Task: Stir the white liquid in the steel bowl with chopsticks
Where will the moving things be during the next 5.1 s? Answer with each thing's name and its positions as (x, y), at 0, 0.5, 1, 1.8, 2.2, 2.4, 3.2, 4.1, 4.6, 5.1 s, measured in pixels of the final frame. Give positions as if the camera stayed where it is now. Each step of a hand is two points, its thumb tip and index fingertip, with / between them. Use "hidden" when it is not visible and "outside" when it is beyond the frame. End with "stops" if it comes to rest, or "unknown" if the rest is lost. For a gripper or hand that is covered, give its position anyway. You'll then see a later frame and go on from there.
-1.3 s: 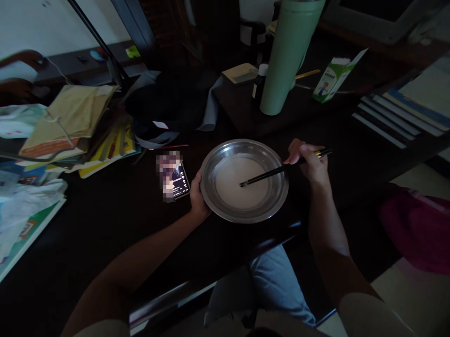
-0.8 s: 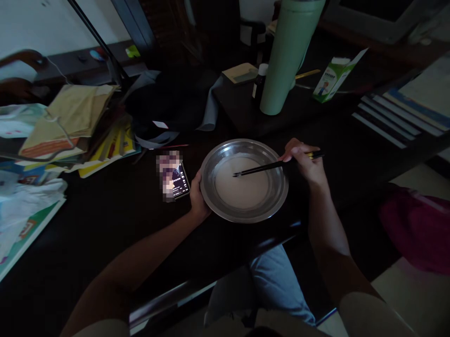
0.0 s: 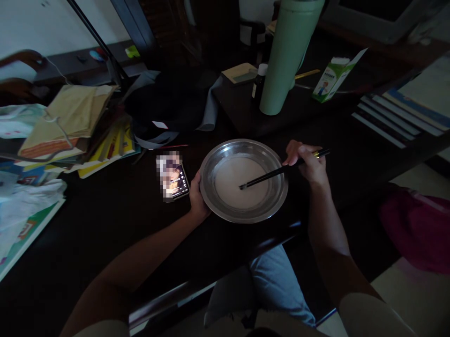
pair of black chopsticks: (284, 169) (282, 164) (274, 166) (289, 165) (272, 167) (283, 165) (288, 170) (272, 171) (281, 172) (289, 167)
right hand: (297, 148)/(288, 166) (296, 146)/(287, 162) (286, 152)/(280, 164) (304, 145)/(292, 163) (284, 155)/(278, 167) (298, 147)/(289, 164) (301, 148)/(292, 166) (282, 158)/(277, 169) (293, 152)/(285, 168) (303, 146)/(292, 164)

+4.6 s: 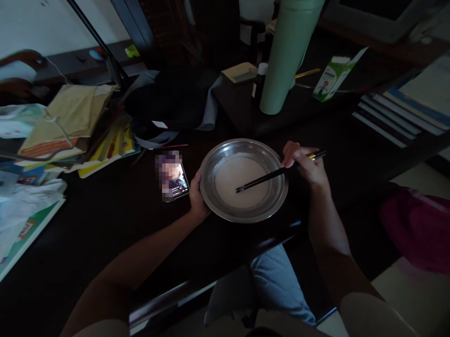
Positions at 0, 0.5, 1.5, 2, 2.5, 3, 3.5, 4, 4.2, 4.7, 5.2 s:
pair of black chopsticks: (281, 171) (289, 167) (275, 172) (286, 169) (281, 164) (272, 166) (273, 171) (281, 172) (271, 169) (280, 172) (286, 162)
right hand: (293, 152)/(285, 168) (302, 145)/(292, 164) (285, 156)/(279, 169) (302, 147)/(291, 166) (297, 146)/(288, 162) (284, 154)/(279, 165) (283, 158)/(277, 169) (293, 151)/(285, 167) (281, 157)/(276, 167) (290, 152)/(284, 167) (298, 144)/(290, 160)

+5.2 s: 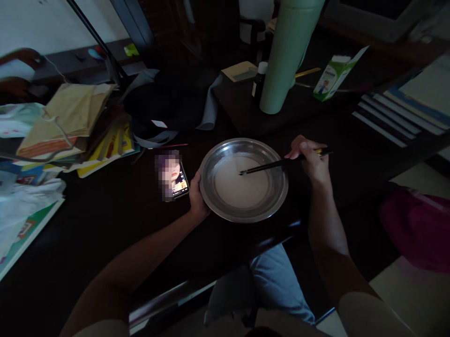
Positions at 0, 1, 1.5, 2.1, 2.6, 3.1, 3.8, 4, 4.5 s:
pair of black chopsticks: (286, 162) (278, 173) (287, 170) (284, 165) (273, 163) (271, 169) (271, 165) (285, 164) (273, 163)
right hand: (298, 144)/(290, 160) (289, 155)/(282, 170) (299, 148)/(290, 166) (297, 146)/(288, 163) (285, 150)/(279, 163) (280, 157)/(276, 168) (282, 154)/(277, 165) (299, 144)/(289, 162) (286, 149)/(280, 163)

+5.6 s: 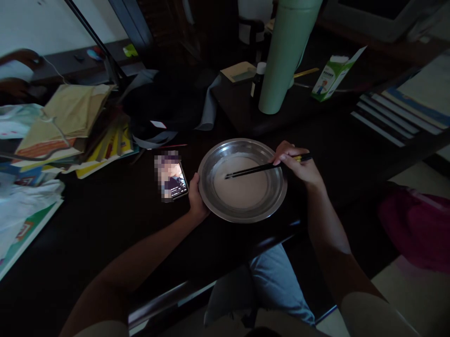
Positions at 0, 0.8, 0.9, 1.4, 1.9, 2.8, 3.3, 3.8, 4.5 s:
pair of black chopsticks: (268, 167) (282, 165) (280, 170) (281, 166) (277, 164) (268, 171) (272, 173) (277, 172) (269, 169)
right hand: (279, 155)/(274, 166) (296, 145)/(286, 163) (292, 148)/(284, 166) (293, 146)/(285, 163) (289, 147)/(282, 162) (278, 159)/(274, 170) (283, 156)/(277, 170) (287, 153)/(281, 168) (278, 157)/(274, 168)

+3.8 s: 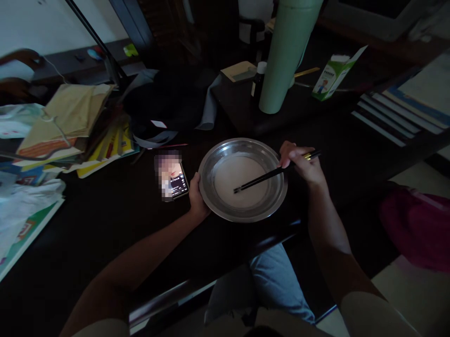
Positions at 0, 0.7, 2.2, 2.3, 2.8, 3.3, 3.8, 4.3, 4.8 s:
pair of black chopsticks: (277, 171) (269, 169) (273, 163) (283, 164) (281, 164) (279, 163) (276, 162) (275, 161) (270, 166)
right hand: (288, 152)/(281, 168) (278, 157)/(274, 168) (287, 148)/(280, 162) (296, 144)/(287, 162) (294, 145)/(286, 162) (292, 145)/(285, 161) (290, 146)/(282, 162) (288, 146)/(281, 160) (281, 154)/(275, 166)

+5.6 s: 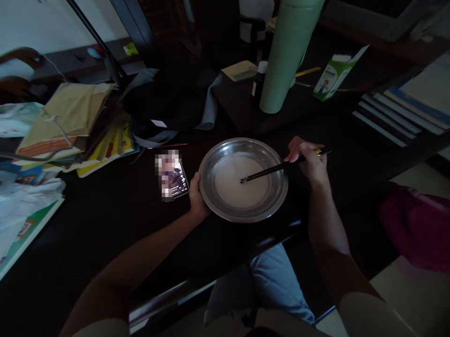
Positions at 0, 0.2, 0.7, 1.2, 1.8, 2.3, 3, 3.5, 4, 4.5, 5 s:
pair of black chopsticks: (285, 166) (272, 172) (279, 171) (283, 168) (279, 171) (283, 167) (277, 171) (284, 168) (283, 163) (274, 165) (271, 165)
right hand: (297, 145)/(288, 163) (282, 157)/(277, 170) (290, 152)/(283, 168) (296, 147)/(287, 164) (290, 150)/(284, 167) (294, 147)/(286, 164) (288, 151)/(282, 167) (296, 146)/(288, 164) (296, 144)/(287, 161) (286, 150)/(280, 163) (282, 151)/(278, 163)

